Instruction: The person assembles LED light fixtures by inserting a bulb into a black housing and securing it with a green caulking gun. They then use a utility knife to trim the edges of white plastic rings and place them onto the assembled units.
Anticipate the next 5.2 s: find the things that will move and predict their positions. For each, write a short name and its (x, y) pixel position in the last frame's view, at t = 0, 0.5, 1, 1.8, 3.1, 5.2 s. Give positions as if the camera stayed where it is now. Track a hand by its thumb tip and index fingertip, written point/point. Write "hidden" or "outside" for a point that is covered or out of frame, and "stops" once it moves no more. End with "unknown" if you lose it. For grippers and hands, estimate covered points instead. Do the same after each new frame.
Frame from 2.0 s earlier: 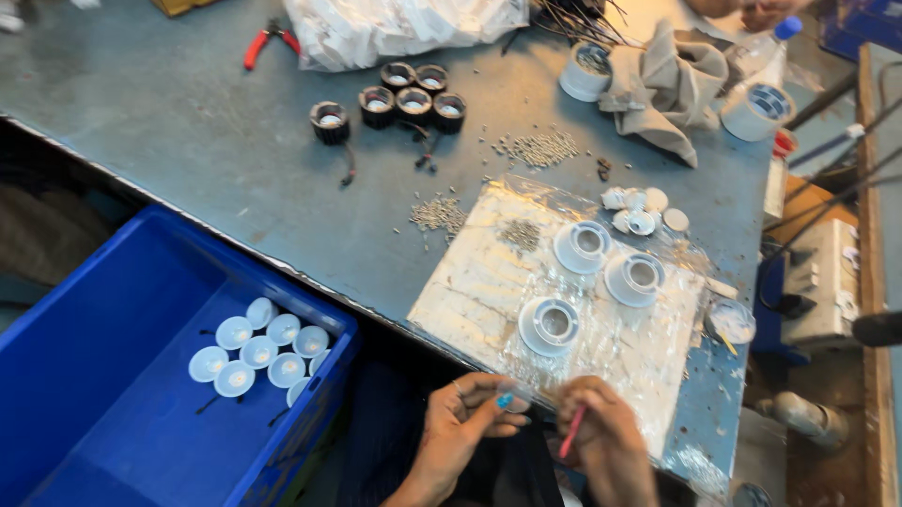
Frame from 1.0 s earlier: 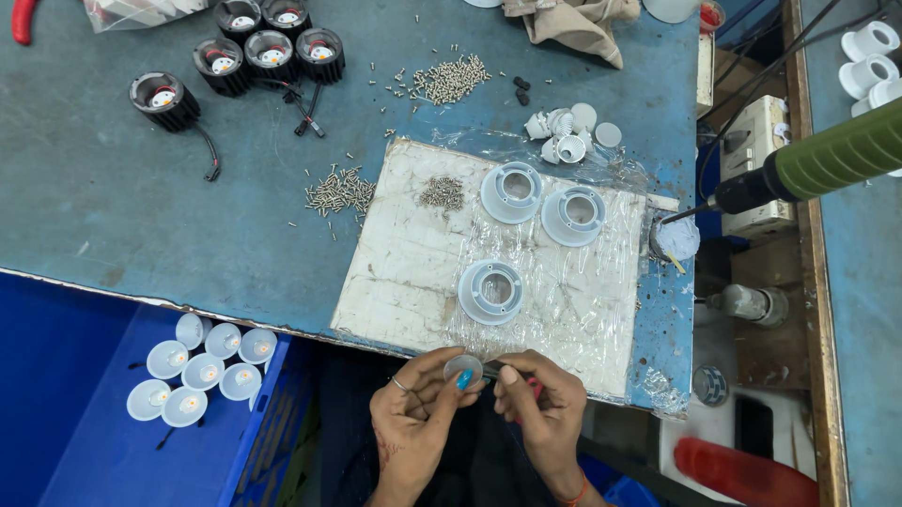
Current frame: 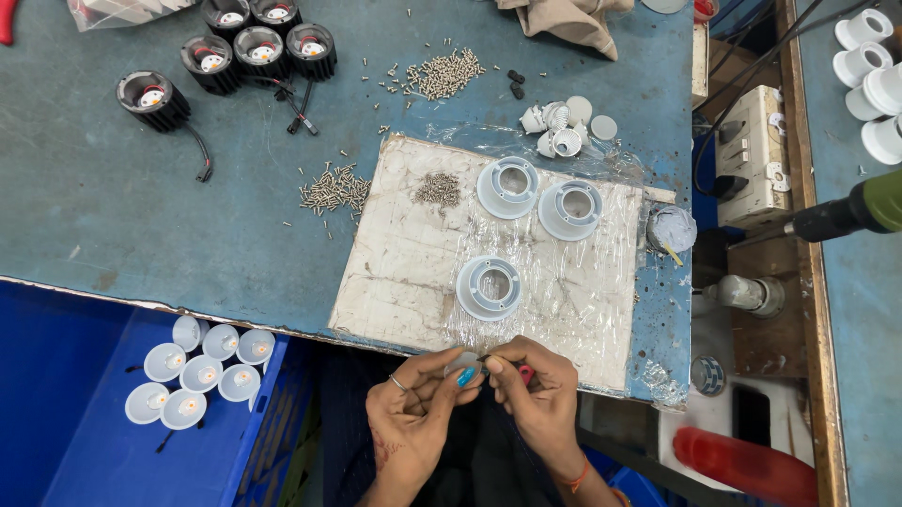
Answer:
red-handled utility knife: (524, 375) (546, 346) (569, 316) (580, 330) (580, 330) hidden
small clear lens disc: (465, 369) (466, 366) (460, 358) (471, 359) (477, 377) (435, 322)
left hand: (460, 376)/(459, 349) (455, 367)/(460, 346) (451, 363)/(452, 337) (455, 364)/(460, 338) (460, 375)/(453, 329) (418, 336)/(435, 306)
right hand: (492, 361)/(487, 365) (496, 377)/(494, 375) (575, 296)/(570, 282) (485, 383)/(490, 370) (490, 391)/(488, 377) unknown

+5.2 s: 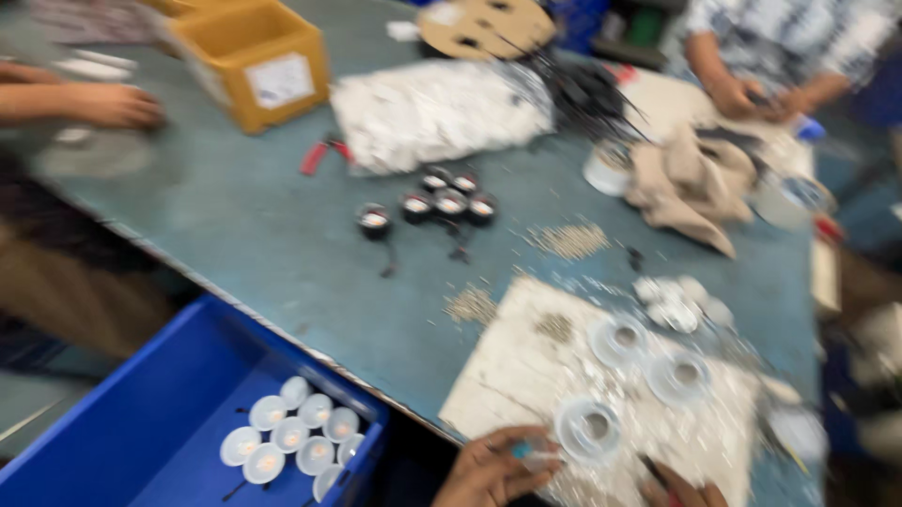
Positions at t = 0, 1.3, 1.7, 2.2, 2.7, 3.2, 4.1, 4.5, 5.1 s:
red-handled utility knife: hidden outside outside outside outside outside (678, 503) stops
small clear lens disc: (538, 452) (565, 501) (564, 502) (569, 506) outside (562, 500) (576, 505) (558, 470) (624, 334)
left hand: (521, 460)/(540, 436) (565, 493)/(581, 474) (567, 495)/(584, 480) (569, 502)/(587, 487) (562, 504)/(588, 491) (562, 490)/(585, 480) (571, 506)/(588, 474) (554, 470)/(570, 446) (637, 354)/(647, 311)

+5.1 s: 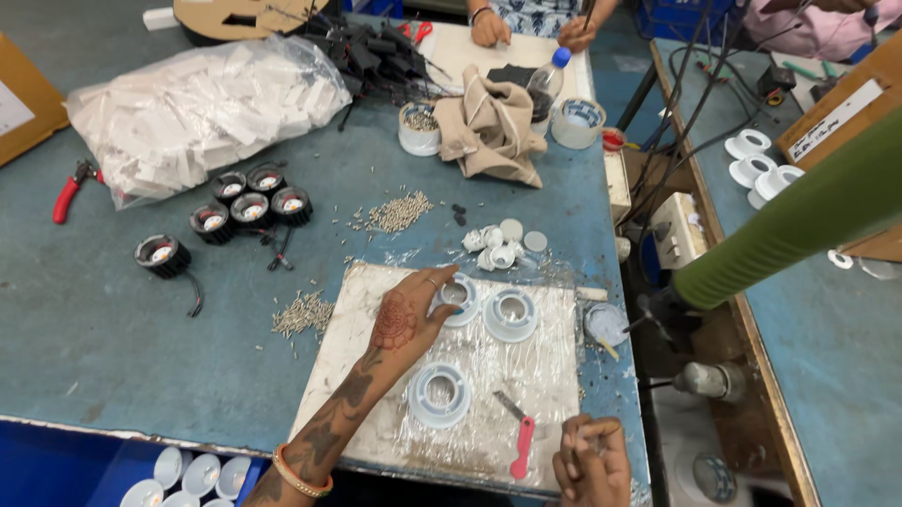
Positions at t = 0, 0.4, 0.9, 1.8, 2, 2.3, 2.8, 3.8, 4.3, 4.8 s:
left hand: (456, 310)/(455, 268) (466, 313)/(463, 269) (457, 298)/(449, 259) (468, 263)/(467, 235) (514, 251)/(520, 230) (535, 248)/(549, 230) (530, 239)/(543, 214) (361, 349)/(373, 328) unknown
right hand: (580, 442)/(586, 433) (594, 453)/(583, 437) (588, 450)/(578, 437) (622, 444)/(616, 451) (658, 454)/(645, 469) (687, 455)/(659, 456) (676, 434)/(643, 432) (703, 465)/(686, 465) (716, 442)/(759, 445) (711, 505)/(717, 498)

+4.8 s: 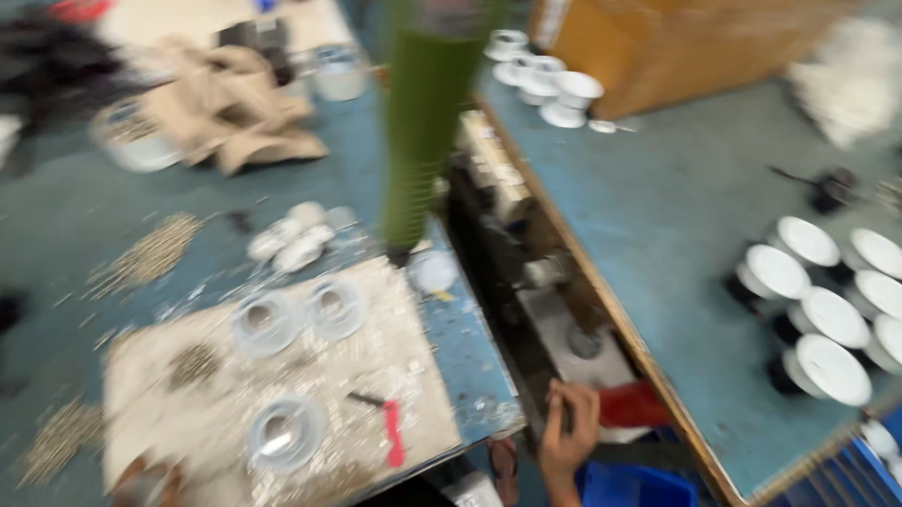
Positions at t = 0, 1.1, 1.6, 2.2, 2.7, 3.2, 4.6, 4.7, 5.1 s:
red-handled utility knife: (389, 417) (416, 411) outside (356, 499) (356, 501) (360, 505) hidden hidden hidden
right hand: (555, 395)/(556, 387) (381, 425)/(383, 412) outside outside outside outside outside stops

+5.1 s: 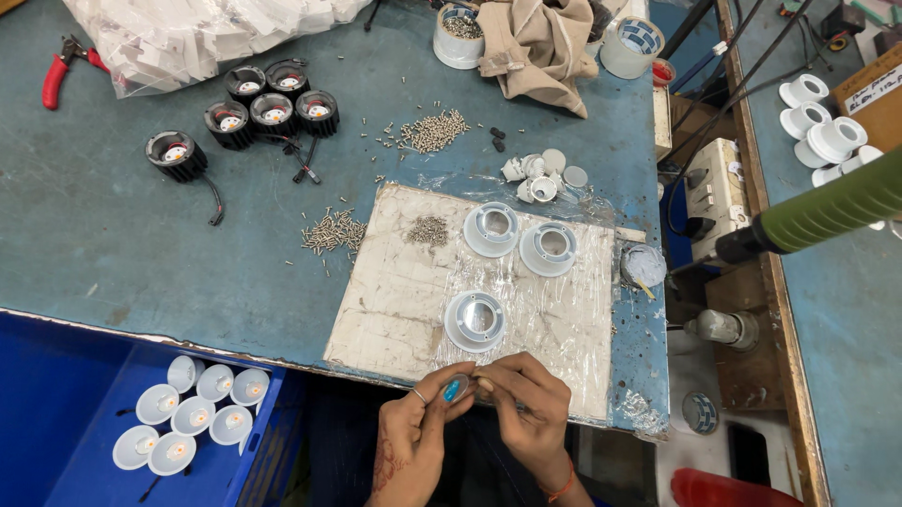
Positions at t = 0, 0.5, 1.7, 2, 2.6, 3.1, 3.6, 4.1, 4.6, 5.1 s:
left hand: (447, 387)/(469, 362) (447, 382)/(470, 359) (464, 391)/(474, 363) (456, 388)/(471, 378) (460, 392)/(472, 381) (463, 394)/(475, 384) stops

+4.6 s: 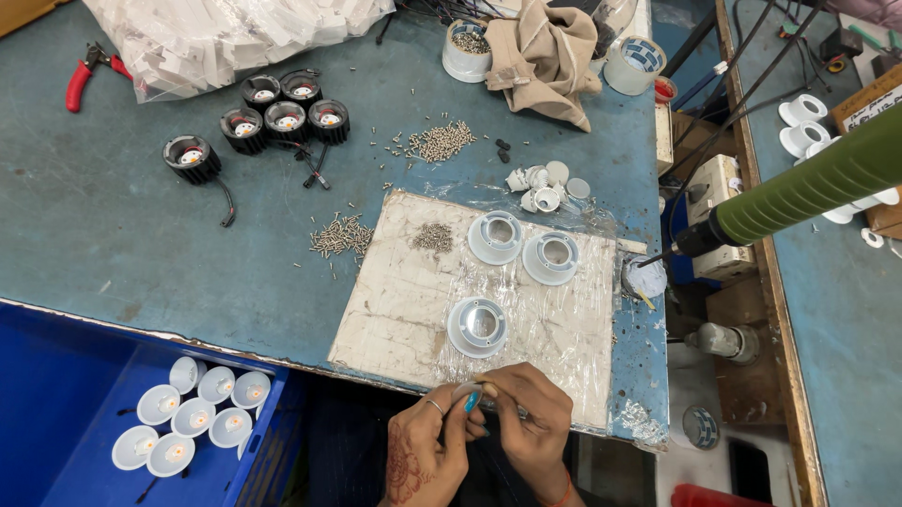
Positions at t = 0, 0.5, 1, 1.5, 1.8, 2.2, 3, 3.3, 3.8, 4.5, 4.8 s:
red-handled utility knife: hidden hidden hidden hidden hidden hidden hidden hidden hidden (628, 344) (638, 377)
small clear lens disc: (469, 394) (467, 392) (469, 392) (470, 391) (471, 390) (471, 390) (467, 390) (464, 390) (458, 378) (465, 381) (492, 394)
left hand: (466, 399)/(479, 388) (468, 395)/(483, 389) (469, 395)/(482, 389) (470, 396)/(482, 386) (469, 395)/(481, 387) (467, 396)/(477, 386) (463, 398)/(474, 388) (444, 400)/(445, 405) (444, 382)/(459, 371) (454, 394)/(472, 367) (474, 399)/(495, 367)
right hand: (494, 385)/(485, 373) (495, 381)/(489, 369) (492, 380)/(488, 369) (494, 379)/(491, 367) (493, 379)/(489, 367) (495, 382)/(487, 370) (496, 381)/(487, 369) (488, 383)/(478, 375) (500, 381)/(493, 374) (627, 337)/(633, 327) (511, 390)/(515, 368)

